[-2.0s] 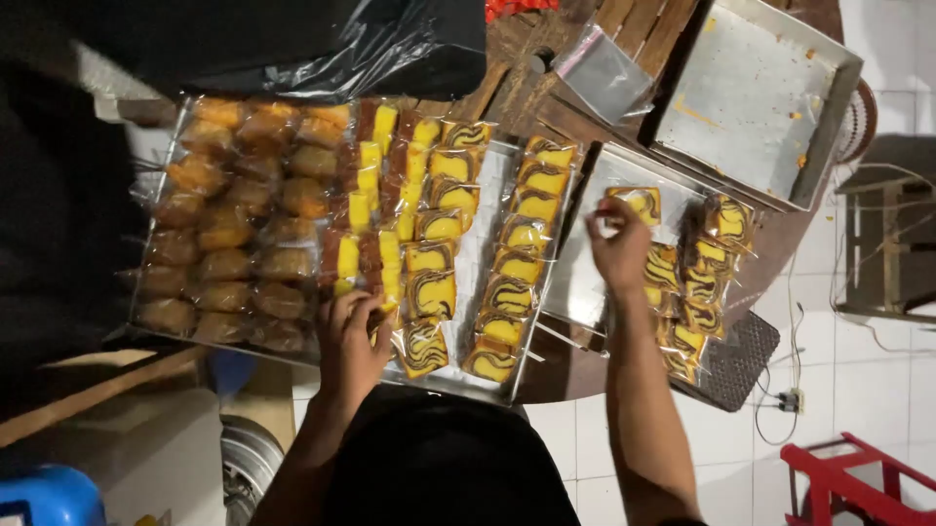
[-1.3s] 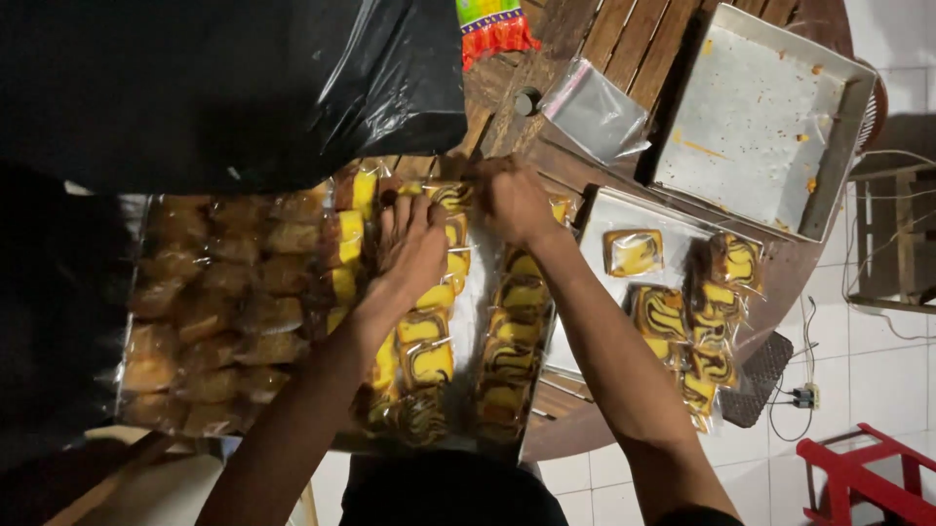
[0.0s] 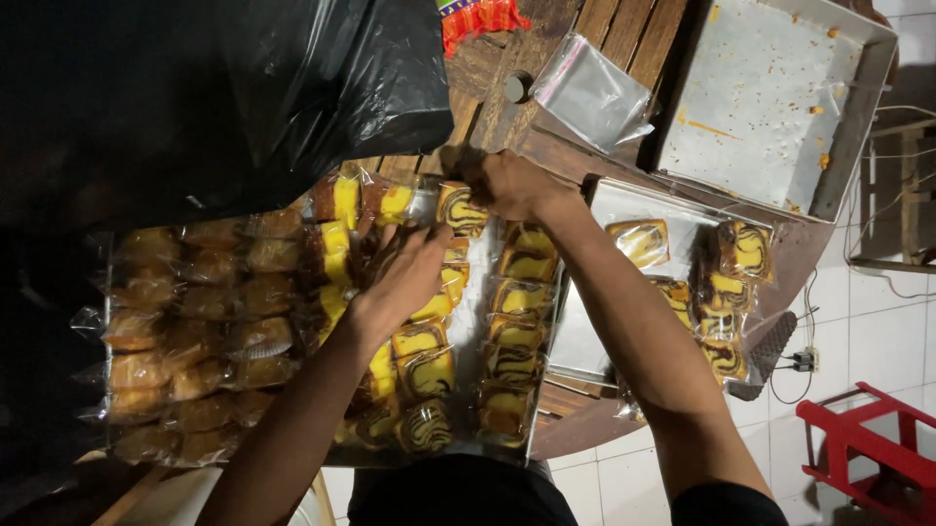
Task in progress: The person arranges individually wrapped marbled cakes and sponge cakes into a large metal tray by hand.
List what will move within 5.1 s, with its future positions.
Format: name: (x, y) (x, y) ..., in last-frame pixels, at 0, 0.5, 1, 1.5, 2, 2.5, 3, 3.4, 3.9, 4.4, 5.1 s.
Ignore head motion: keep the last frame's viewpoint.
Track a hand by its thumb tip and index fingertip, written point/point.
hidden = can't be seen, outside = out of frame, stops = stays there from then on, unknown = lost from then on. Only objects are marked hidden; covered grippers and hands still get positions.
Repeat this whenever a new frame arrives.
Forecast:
left hand: (439, 281)/(450, 246) (437, 283)/(450, 249) (441, 280)/(450, 246) (441, 281)/(451, 242) (437, 277)/(449, 238) (446, 278)/(461, 235) (431, 260)/(427, 249) (440, 277)/(427, 259) (424, 287)/(427, 264) (447, 287)/(437, 272) (453, 294)/(436, 282)
right hand: (480, 221)/(486, 200) (470, 219)/(485, 188) (479, 217)/(492, 190) (475, 216)/(489, 185) (477, 223)/(482, 193) (467, 282)/(460, 234) (463, 279)/(463, 261) (462, 273)/(456, 241) (460, 259)/(457, 246) (463, 254)/(458, 232) (488, 254)/(493, 233)

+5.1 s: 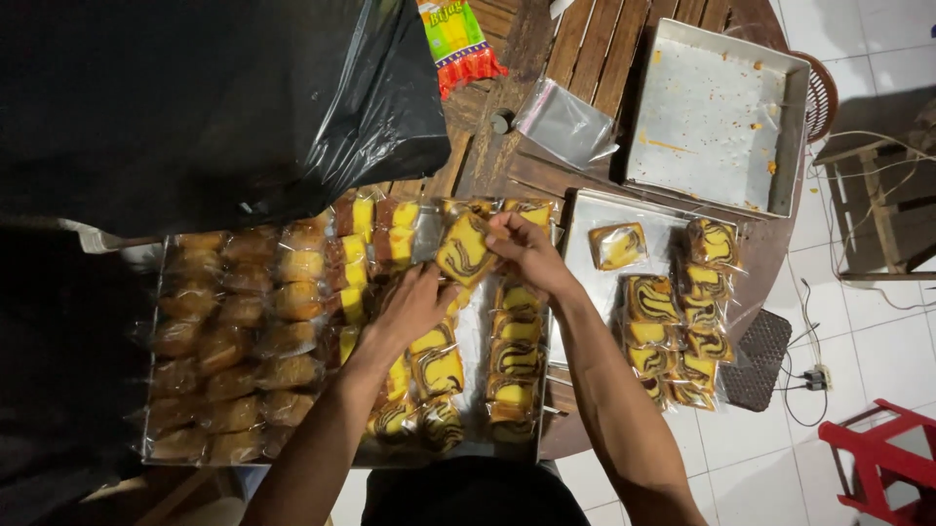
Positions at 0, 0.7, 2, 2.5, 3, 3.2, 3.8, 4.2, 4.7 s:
wrapped marbled cake slice: (471, 209) (471, 209) (452, 217) (459, 215) stops
wrapped marbled cake slice: (467, 248) (463, 267) (456, 256) (456, 253) (456, 248) (459, 250) (458, 251) (455, 253) (470, 243)
right hand: (484, 239)/(487, 223) (499, 285)/(455, 260) (450, 251)/(445, 233) (467, 243)/(458, 230) (472, 249)/(476, 231) (465, 297)/(471, 273) (453, 255)/(458, 238) (458, 266)/(460, 248) (472, 238)/(463, 199)

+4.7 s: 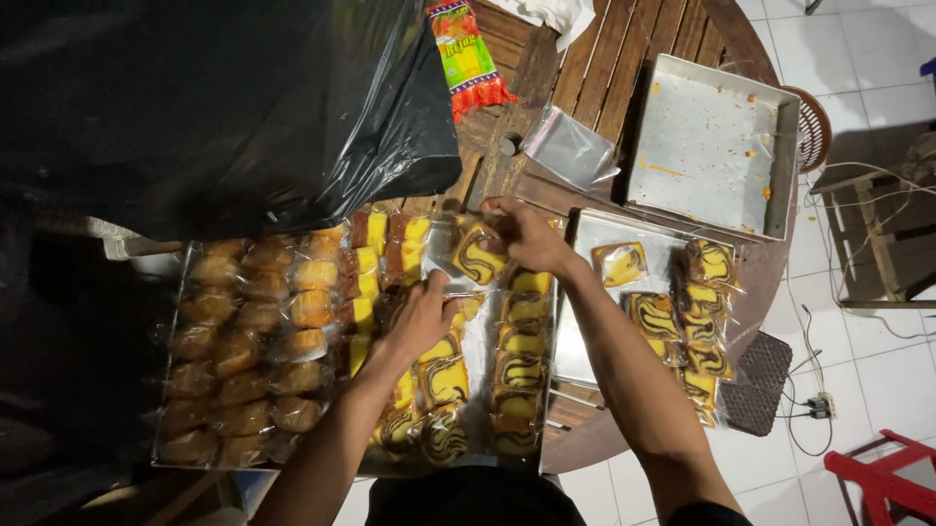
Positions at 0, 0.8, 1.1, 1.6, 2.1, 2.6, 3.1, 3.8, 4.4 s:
wrapped marbled cake slice: (480, 256) (462, 264) (460, 272) (471, 237) (461, 265) stops
left hand: (459, 305)/(446, 293) (459, 296)/(437, 275) (465, 299)/(440, 277) (454, 312)/(453, 300) (457, 314)/(455, 295) (458, 312)/(459, 291) (457, 312)/(456, 294) (456, 289)/(457, 293) (456, 284)/(439, 248)
right hand: (481, 251)/(474, 214) (456, 265)/(456, 224) (466, 287)/(451, 267) (476, 247)/(471, 230) (464, 272)/(464, 254) (466, 276)/(470, 257) (462, 272)/(474, 261) (499, 243)/(485, 227) (479, 219)/(485, 228)

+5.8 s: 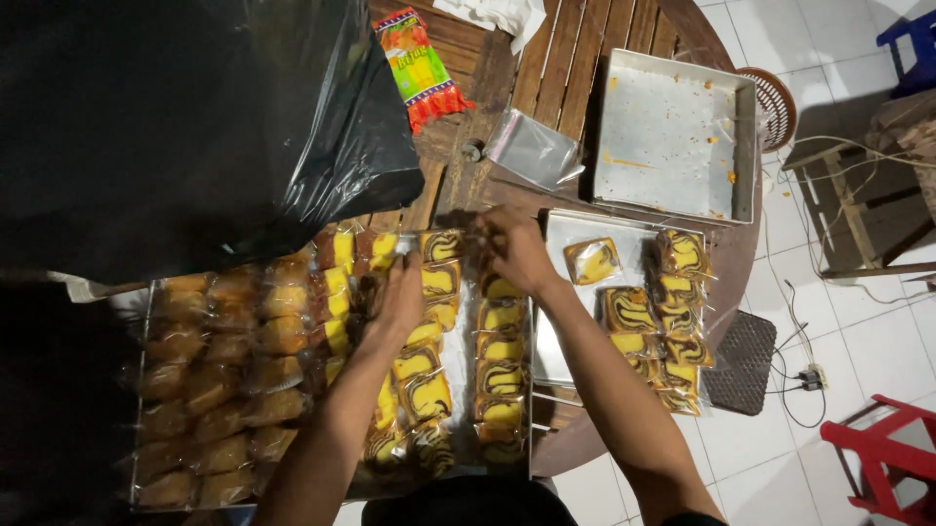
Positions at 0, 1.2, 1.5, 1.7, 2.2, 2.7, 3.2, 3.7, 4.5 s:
wrapped marbled cake slice: (440, 279) (427, 285) (436, 267) (435, 261) (441, 273) (436, 282) (444, 281) (441, 291) (436, 285)
left hand: (416, 292)/(418, 266) (415, 306)/(403, 281) (423, 308)/(423, 288) (432, 304)/(419, 274) (442, 305)/(428, 269) (436, 309)/(427, 284) (431, 307)/(410, 266) stops
right hand: (485, 244)/(479, 224) (439, 298)/(438, 281) (448, 272)/(434, 224) (448, 261)/(428, 220) (451, 254)/(439, 249) (449, 293)/(426, 272) (439, 286)/(441, 270) (435, 292)/(439, 264) (436, 282)/(425, 258)

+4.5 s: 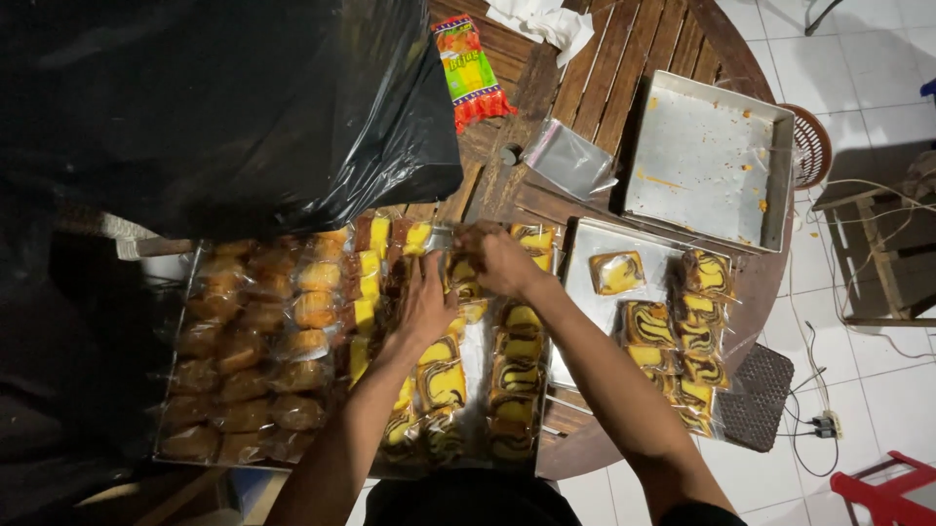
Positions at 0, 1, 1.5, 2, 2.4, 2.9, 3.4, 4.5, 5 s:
left hand: (454, 294)/(441, 256) (453, 341)/(456, 324) (456, 342)/(458, 334) (453, 344)/(458, 331) (442, 327)/(450, 310) (439, 326)/(447, 304) (434, 359)/(428, 336) (458, 367)/(455, 343) (440, 375)/(447, 342)
right hand: (466, 270)/(457, 247) (469, 306)/(465, 293) (472, 299)/(468, 287) (478, 308)/(471, 279) (463, 340)/(457, 319) (459, 330)/(451, 315) (465, 327)/(460, 314) (509, 344)/(498, 321) (464, 376)/(459, 349)

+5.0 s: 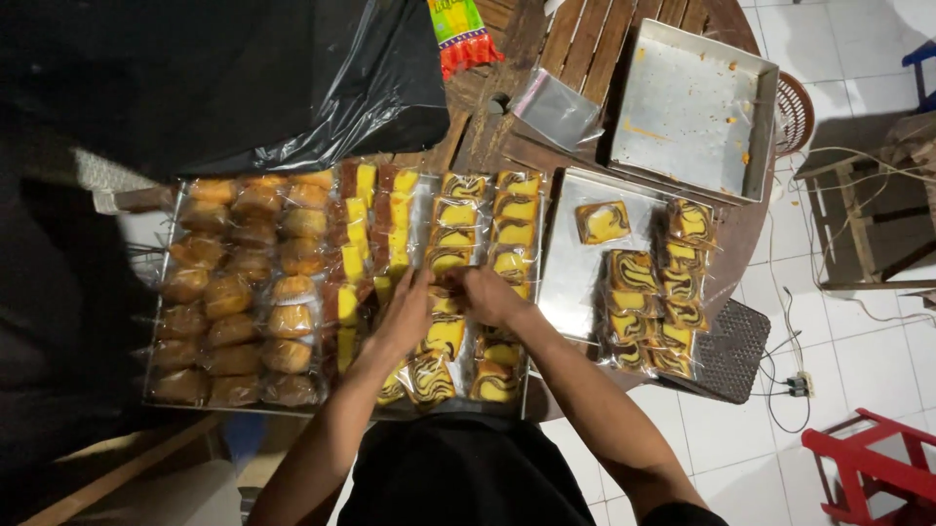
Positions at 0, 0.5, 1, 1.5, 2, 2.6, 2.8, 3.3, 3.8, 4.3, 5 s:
wrapped marbled cake slice: (446, 302) (440, 305) (442, 311) (443, 308) (447, 321) (435, 320) (438, 321) (442, 305) stops
left hand: (428, 312)/(434, 281) (427, 328)/(413, 310) (431, 325)/(419, 307) (444, 337)/(437, 328) (469, 342)/(434, 293) (453, 325)/(436, 325) (457, 324)/(431, 305) (450, 340)/(426, 308) (449, 339)/(431, 310) (453, 333)/(423, 293) (462, 337)/(437, 304)
right hand: (452, 315)/(447, 291) (454, 311)/(444, 296) (456, 312)/(446, 294) (453, 299)/(438, 266) (459, 289)/(448, 286) (462, 313)/(442, 297) (456, 314)/(451, 300) (437, 297)/(435, 283) (446, 301)/(433, 277) (459, 263)/(459, 252) (454, 299)/(460, 289)

